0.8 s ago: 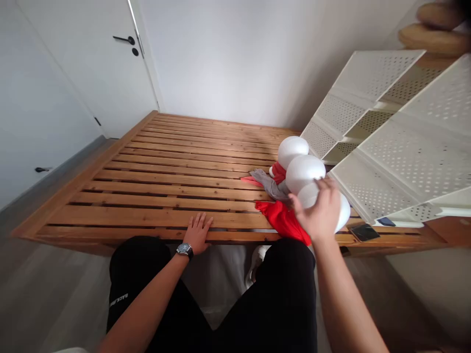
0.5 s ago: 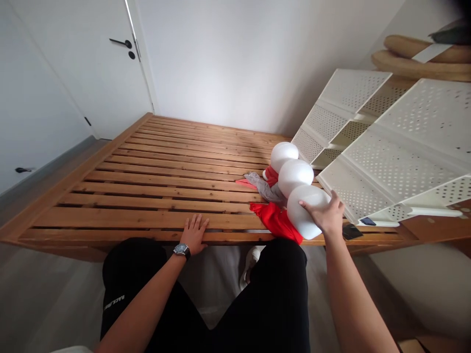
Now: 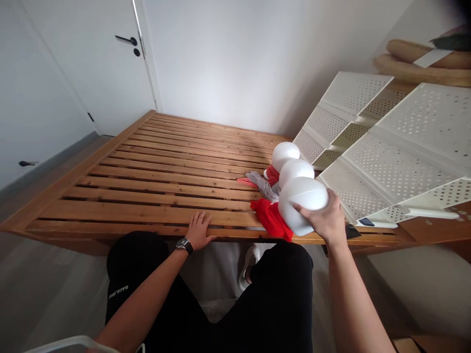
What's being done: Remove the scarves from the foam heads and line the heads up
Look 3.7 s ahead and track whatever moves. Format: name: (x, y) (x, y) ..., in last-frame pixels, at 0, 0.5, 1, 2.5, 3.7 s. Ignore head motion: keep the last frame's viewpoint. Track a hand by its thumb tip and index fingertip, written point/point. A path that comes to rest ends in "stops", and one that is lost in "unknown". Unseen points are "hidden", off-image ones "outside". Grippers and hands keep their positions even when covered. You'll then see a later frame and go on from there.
white foam head: (302, 205) (236, 194) (242, 188) (275, 181) (297, 153)
bright red scarf: (272, 218) (224, 220) (230, 220) (219, 220) (224, 212)
left hand: (213, 236)/(210, 217) (242, 235)/(246, 227) (235, 243)/(234, 237) (200, 215)/(198, 219) (217, 208)/(221, 193)
right hand: (295, 205)/(325, 188) (227, 196)/(249, 173) (235, 191)/(255, 167) (293, 173)/(298, 161) (297, 162)/(331, 138)

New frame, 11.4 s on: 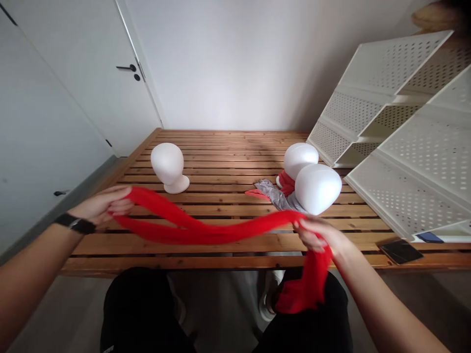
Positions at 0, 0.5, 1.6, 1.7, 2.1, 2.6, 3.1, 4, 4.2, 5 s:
white foam head: (317, 188) (317, 188) (319, 189) (322, 189) (283, 184) (232, 216) (227, 223) (234, 223) stops
bright red scarf: (210, 231) (228, 169) (201, 220) stops
gray scarf: (278, 197) (278, 197) (278, 197) (288, 209) (268, 262) (253, 262) (247, 259) (252, 261) (249, 262) (245, 253)
left hand: (147, 178)/(139, 192) (212, 168)/(209, 172) (215, 269)/(219, 265) (220, 270)/(225, 264) (263, 244)/(277, 228) (236, 255)/(237, 249) (226, 259)/(230, 254) (233, 261)/(238, 251) (230, 262)/(234, 255) (225, 258)/(227, 260)
right hand: (301, 222)/(299, 227) (240, 173)/(239, 176) (309, 184)/(339, 164) (313, 183)/(343, 157) (273, 187)/(306, 125) (219, 213)/(247, 189) (210, 221)/(236, 194) (241, 245)/(245, 243) unknown

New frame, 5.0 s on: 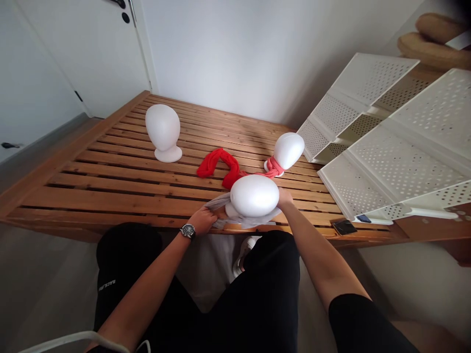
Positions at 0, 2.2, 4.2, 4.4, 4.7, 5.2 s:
white foam head: (253, 197) (265, 193) (159, 149) stops
white foam head: (288, 151) (288, 151) (301, 148) (292, 146) (288, 141) (234, 187)
gray scarf: (232, 218) (237, 172) stops
coral pink scarf: (273, 169) (273, 169) (280, 163) (278, 169) (268, 180) (222, 210)
right hand: (267, 193)/(269, 190) (260, 180)/(282, 173) (286, 168)/(287, 167) (288, 169)/(288, 170) (280, 179)/(279, 180) (221, 220)/(229, 208)

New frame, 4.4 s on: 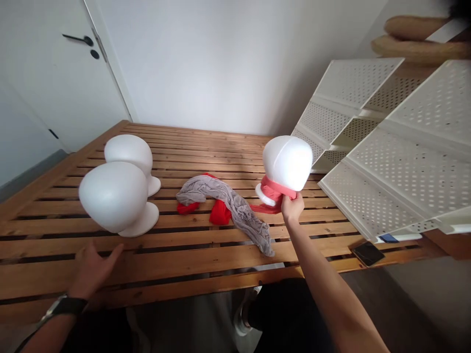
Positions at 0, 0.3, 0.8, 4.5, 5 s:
white foam head: (286, 166) (279, 171) (218, 234) (108, 252) (108, 253)
coral pink scarf: (274, 193) (262, 226) (206, 273) (222, 241) (222, 241)
left hand: (123, 246)/(101, 239) (173, 288)/(174, 262) (213, 278)/(206, 256) (135, 284)/(122, 273) (132, 319)/(108, 302)
right hand: (287, 193)/(287, 193) (280, 223)/(279, 221) (207, 285)/(218, 261) (237, 270)/(236, 260) (229, 314)/(225, 303)

